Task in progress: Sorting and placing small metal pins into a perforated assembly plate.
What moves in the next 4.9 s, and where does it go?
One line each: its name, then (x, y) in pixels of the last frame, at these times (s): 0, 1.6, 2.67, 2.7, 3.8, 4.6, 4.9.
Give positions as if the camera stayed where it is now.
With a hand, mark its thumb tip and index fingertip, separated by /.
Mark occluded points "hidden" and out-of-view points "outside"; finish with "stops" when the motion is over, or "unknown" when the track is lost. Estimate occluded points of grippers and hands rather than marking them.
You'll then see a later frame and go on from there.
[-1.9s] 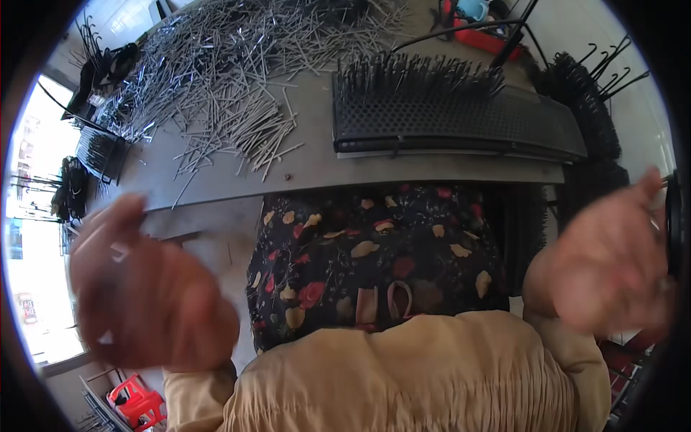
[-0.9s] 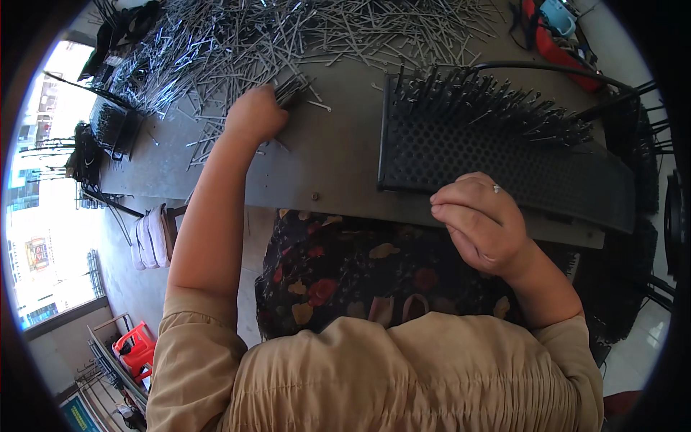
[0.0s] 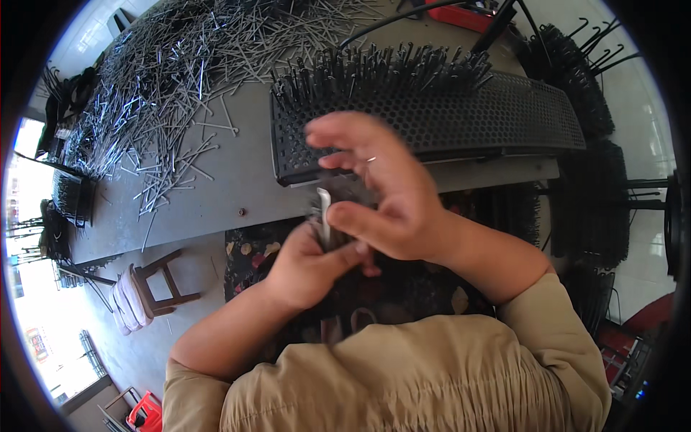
bundle of metal pins: (329, 219) (366, 234) (352, 229) (352, 231) (375, 206) (320, 174) (324, 177)
left hand: (349, 238)/(353, 231) (211, 322)/(215, 320) (210, 310)/(212, 305) (212, 308)/(213, 304) (389, 247)/(385, 215) (354, 205)/(358, 197) (360, 192)/(362, 191)
right hand: (334, 201)/(333, 153) (365, 220)/(362, 213) (358, 213)/(353, 207) (358, 214)/(353, 208) (371, 196)/(358, 199) (432, 160)/(442, 122) (412, 159)/(419, 126)

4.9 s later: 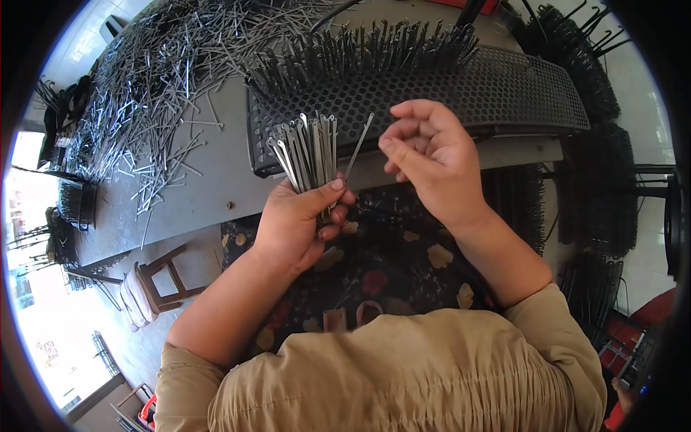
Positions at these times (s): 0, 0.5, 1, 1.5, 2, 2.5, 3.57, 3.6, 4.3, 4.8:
bundle of metal pins: (313, 166) (334, 168) (328, 164) (332, 170) (312, 171) (321, 170) (322, 169) (321, 168) (328, 176) (327, 175)
flat metal pin: (358, 148) (409, 108) (474, 42) hidden hidden hidden hidden hidden hidden hidden
flat metal pin: hidden hidden hidden hidden (380, 159) (490, 50) hidden hidden hidden hidden
flat metal pin: hidden hidden hidden hidden hidden hidden (375, 153) (373, 152) (485, 54) (471, 59)
left hand: (339, 180)/(341, 178) (369, 192)/(366, 181) (349, 184)/(363, 172) (361, 188)/(358, 191) (349, 187)/(350, 179) (343, 186)/(352, 176) (353, 186)/(359, 185) (350, 186)/(357, 184) (352, 189)/(357, 192) (352, 189)/(356, 192)
right hand: (390, 141)/(397, 106) (413, 118)/(431, 79) (473, 45)/(488, 25) (422, 109)/(420, 80) (409, 118)/(411, 99) (496, 44)/(509, 36) (388, 148)/(385, 136) (386, 150)/(383, 141) (504, 44)/(517, 37) (494, 49)/(496, 42)

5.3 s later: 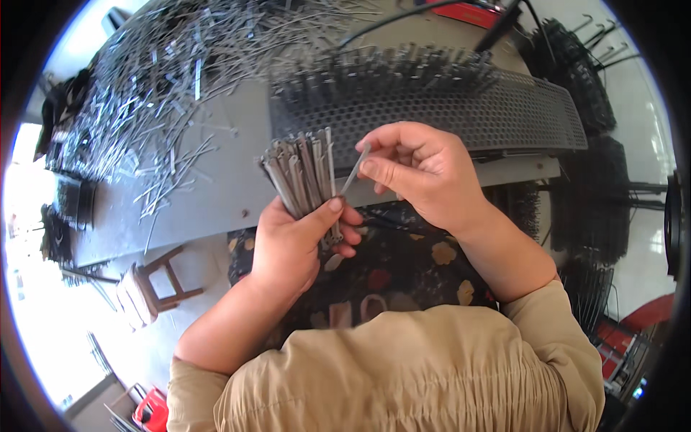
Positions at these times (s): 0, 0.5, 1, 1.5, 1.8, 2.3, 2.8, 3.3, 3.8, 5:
bundle of metal pins: (307, 181) (237, 198) (241, 188) (232, 198) (233, 206) (229, 210) (225, 213) (218, 220) (239, 222) (252, 226)
flat metal pin: (354, 173) (277, 72) hidden hidden hidden hidden hidden hidden hidden hidden
flat metal pin: hidden (259, 180) (263, 170) (256, 181) (258, 188) (253, 191) (248, 194) (241, 203) (264, 209) (283, 207)
left hand: (332, 200)/(339, 199) (259, 209)/(266, 205) (264, 200)/(268, 195) (255, 210)/(259, 207) (259, 217)/(262, 213) unknown
right hand: (370, 162)/(363, 147) (279, 68)/(279, 42) (280, 103)/(267, 96) (427, 342)/(403, 301) (459, 339)/(451, 300) (442, 361)/(403, 314) (461, 375)/(431, 346) (475, 394)/(435, 357) (452, 365)/(440, 337) (403, 265)/(418, 255)

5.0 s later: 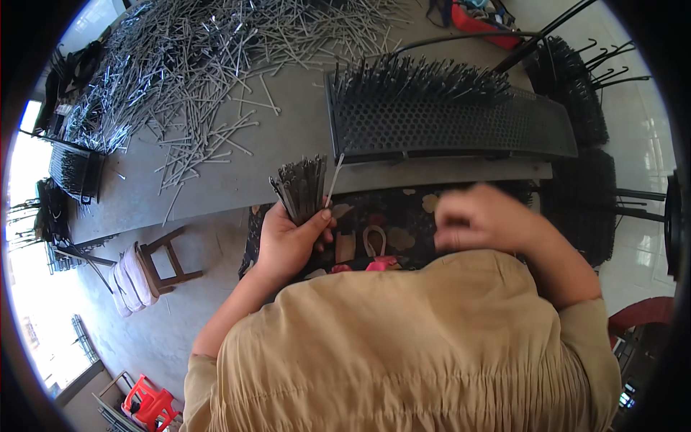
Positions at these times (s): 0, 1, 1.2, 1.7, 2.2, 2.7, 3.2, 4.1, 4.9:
bundle of metal pins: (303, 195) (321, 175) (317, 174) (311, 170) (307, 172) (307, 175) (303, 187) (341, 194) (318, 182)
flat metal pin: (335, 180) (374, 85) (363, 85) (344, 89) hidden hidden hidden hidden hidden
flat metal pin: hidden hidden (349, 161) (342, 156) (339, 157) (342, 161) (341, 171) (424, 103) (389, 84)
left hand: (325, 209)/(325, 205) (341, 188)/(342, 186) (337, 188)/(337, 186) (331, 182)/(331, 182) (328, 183)/(329, 184) (328, 188)/(332, 192) (328, 198)/(334, 199) (357, 210)/(359, 206) (338, 196)/(340, 195)
right hand: (440, 231)/(450, 225) (379, 78)/(399, 62) (366, 81)/(386, 63) (358, 78)/(358, 72) (364, 90)/(360, 81) (368, 96)/(372, 89) (347, 157)/(344, 143) (463, 81)/(461, 68) (419, 70)/(417, 61)

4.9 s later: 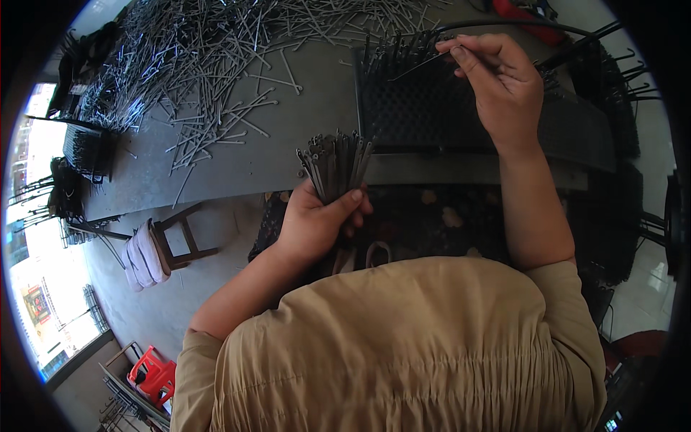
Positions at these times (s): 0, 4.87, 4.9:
right hand: (461, 51)/(459, 40) (486, 274)/(484, 264) (491, 283)/(489, 272)

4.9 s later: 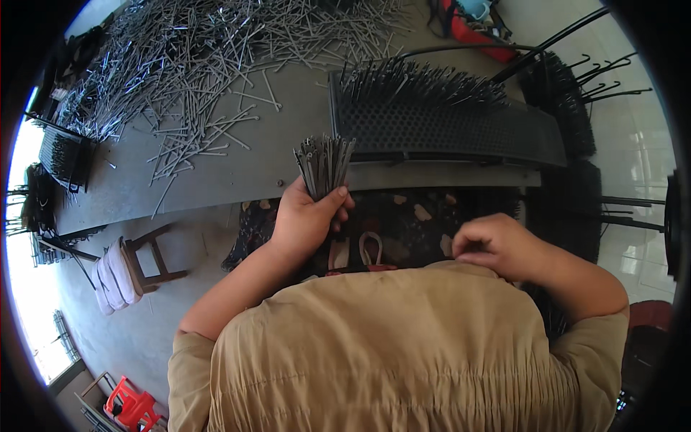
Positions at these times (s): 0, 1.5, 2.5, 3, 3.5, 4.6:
bundle of metal pins: (323, 173) (347, 182) (356, 185) (356, 186) (346, 183) (342, 166)
left hand: (343, 188)/(341, 188) (359, 204)/(353, 201) (357, 209)/(348, 199) (360, 211)/(346, 200) (349, 207)/(338, 197) (365, 180)/(367, 173)
right hand: (461, 262)/(457, 254) (511, 313)/(506, 301) (520, 336)/(491, 292) (498, 306)/(506, 280) (530, 327)/(514, 316) (376, 157)/(373, 153)

